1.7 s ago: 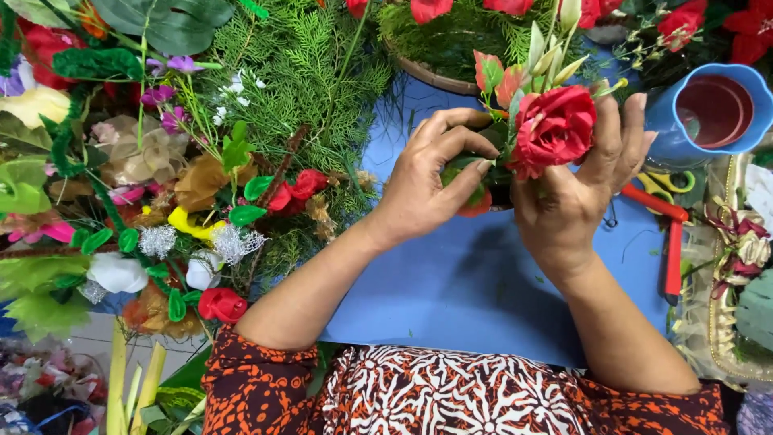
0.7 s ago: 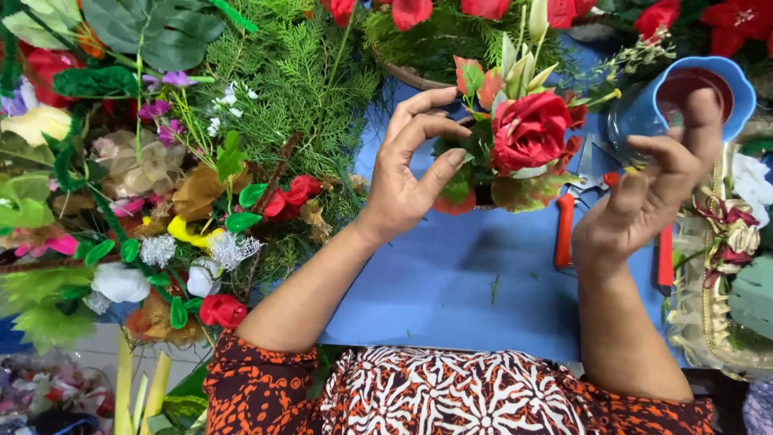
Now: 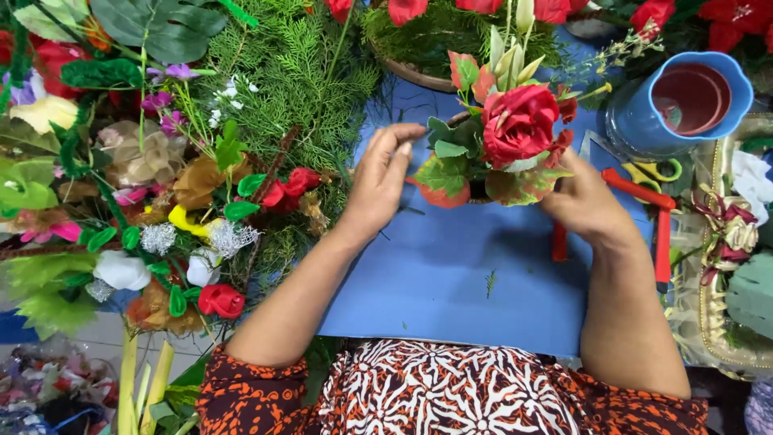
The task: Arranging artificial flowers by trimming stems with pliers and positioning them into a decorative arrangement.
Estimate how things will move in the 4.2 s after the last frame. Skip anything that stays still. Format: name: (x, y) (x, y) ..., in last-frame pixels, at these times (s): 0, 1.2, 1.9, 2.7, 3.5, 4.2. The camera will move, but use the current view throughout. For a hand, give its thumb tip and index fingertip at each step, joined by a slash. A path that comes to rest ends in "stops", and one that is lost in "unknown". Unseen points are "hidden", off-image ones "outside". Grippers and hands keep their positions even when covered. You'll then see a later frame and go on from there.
red rose arrangement in small pot: (501, 143) (491, 127) stops
left hand: (404, 147)/(423, 131) (434, 160)/(434, 115) (436, 163)/(433, 121) (433, 160)/(442, 146) (432, 162)/(445, 146) (424, 169)/(431, 146)
right hand: (530, 200)/(524, 151) (479, 191)/(491, 154) (472, 184)/(486, 159) (463, 180)/(496, 137) (469, 190)/(491, 153) (473, 184)/(488, 153)

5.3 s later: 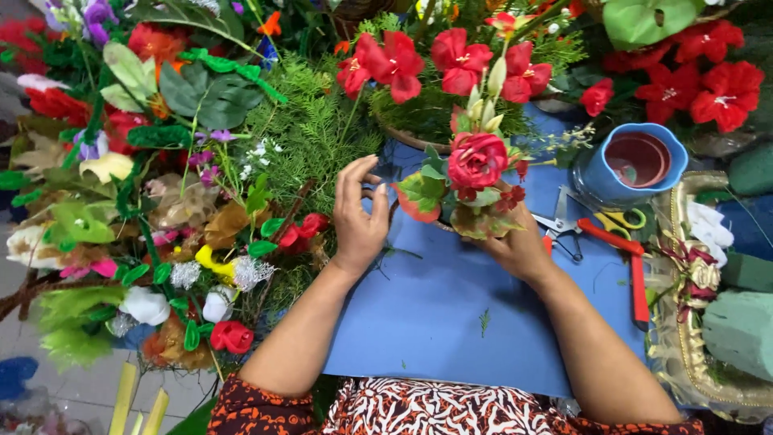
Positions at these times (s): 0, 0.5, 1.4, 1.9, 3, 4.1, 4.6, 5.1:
left hand: (379, 186)/(374, 161) (416, 208)/(415, 176) (437, 213)/(433, 180) (438, 212)/(425, 169) (446, 213)/(431, 175) (347, 151)/(333, 139) (330, 127)/(294, 110) (291, 126)/(284, 113)
right hand: (470, 229)/(488, 185) (470, 225)/(488, 181) (485, 220)/(487, 185) (474, 220)/(480, 190) (480, 213)/(485, 189) (479, 218)/(479, 196) stops

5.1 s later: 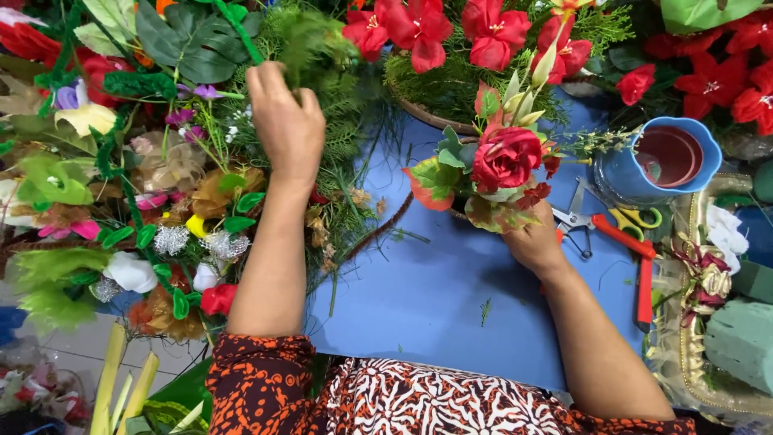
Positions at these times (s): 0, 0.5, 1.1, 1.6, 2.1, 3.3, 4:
dark green monstera leaf: (193, 43) (193, 43) (193, 43) (193, 43) (193, 43) (192, 41) (208, 33)
green cypress sprig: (308, 42) (272, 36) (296, 36) hidden hidden hidden hidden
left hand: (295, 89)/(288, 73) (275, 95)/(237, 37) (338, 109)/(312, 45) (360, 100)/(320, 26) (284, 91)/(284, 16) (274, 108)/(220, 73) (292, 90)/(245, 58)

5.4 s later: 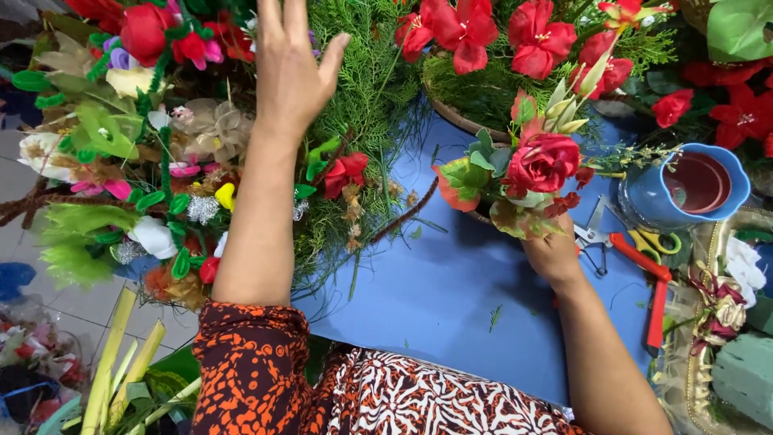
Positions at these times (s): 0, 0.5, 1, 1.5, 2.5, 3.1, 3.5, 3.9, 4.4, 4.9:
left hand: (349, 29)/outside (340, 75)/outside (328, 50)/outside (366, 31)/outside (231, 7)/outside (232, 16)/(220, 19) (226, 4)/outside unknown

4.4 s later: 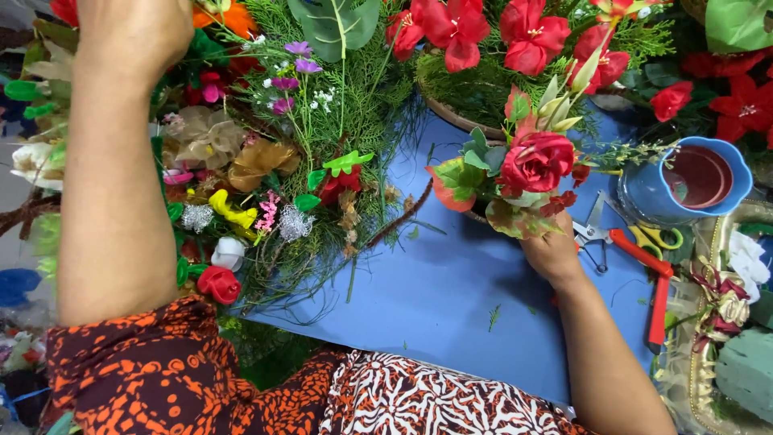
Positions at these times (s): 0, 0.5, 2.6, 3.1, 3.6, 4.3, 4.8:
pale green leaf sprig: hidden hidden hidden (166, 26) (352, 158) (403, 187) (497, 240)
left hand: (194, 40)/(188, 5) (220, 16)/outside unknown
right hand: (518, 211)/(514, 194) (517, 208)/(511, 195) (518, 210)/(514, 194) (515, 210)/(514, 191) (511, 210)/(515, 191) (495, 214)/(519, 189) (613, 197)/(624, 183)

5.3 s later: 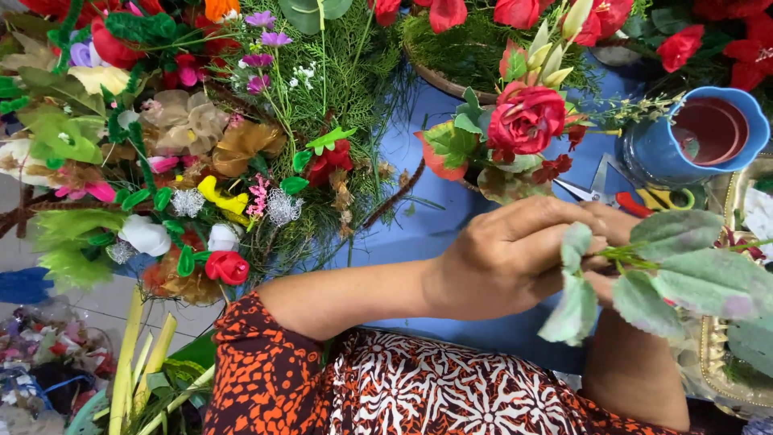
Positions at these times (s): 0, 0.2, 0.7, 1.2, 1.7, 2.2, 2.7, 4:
pale green leaf sprig: (646, 266) (652, 262) (719, 186) (700, 146) (733, 179) (720, 245) (709, 242) (690, 228)
brown pipe cleaner stem: (396, 196) (396, 196) (396, 196) (402, 171) (397, 180) stops
left hand: (589, 266)/(597, 240) (596, 258)/(596, 231) (407, 262)/(405, 247) (386, 239)/(379, 215) (521, 277)/(535, 236) (568, 237)/(574, 238) (554, 251)/(579, 230) (525, 250)/(564, 241)
right hand: (588, 261)/(584, 234) (579, 233)/(576, 224) (648, 153)/(636, 156) (614, 155)/(599, 161) (664, 175)/(652, 174) (613, 223)/(602, 213) (645, 233)/(609, 225) (631, 237)/(597, 240)

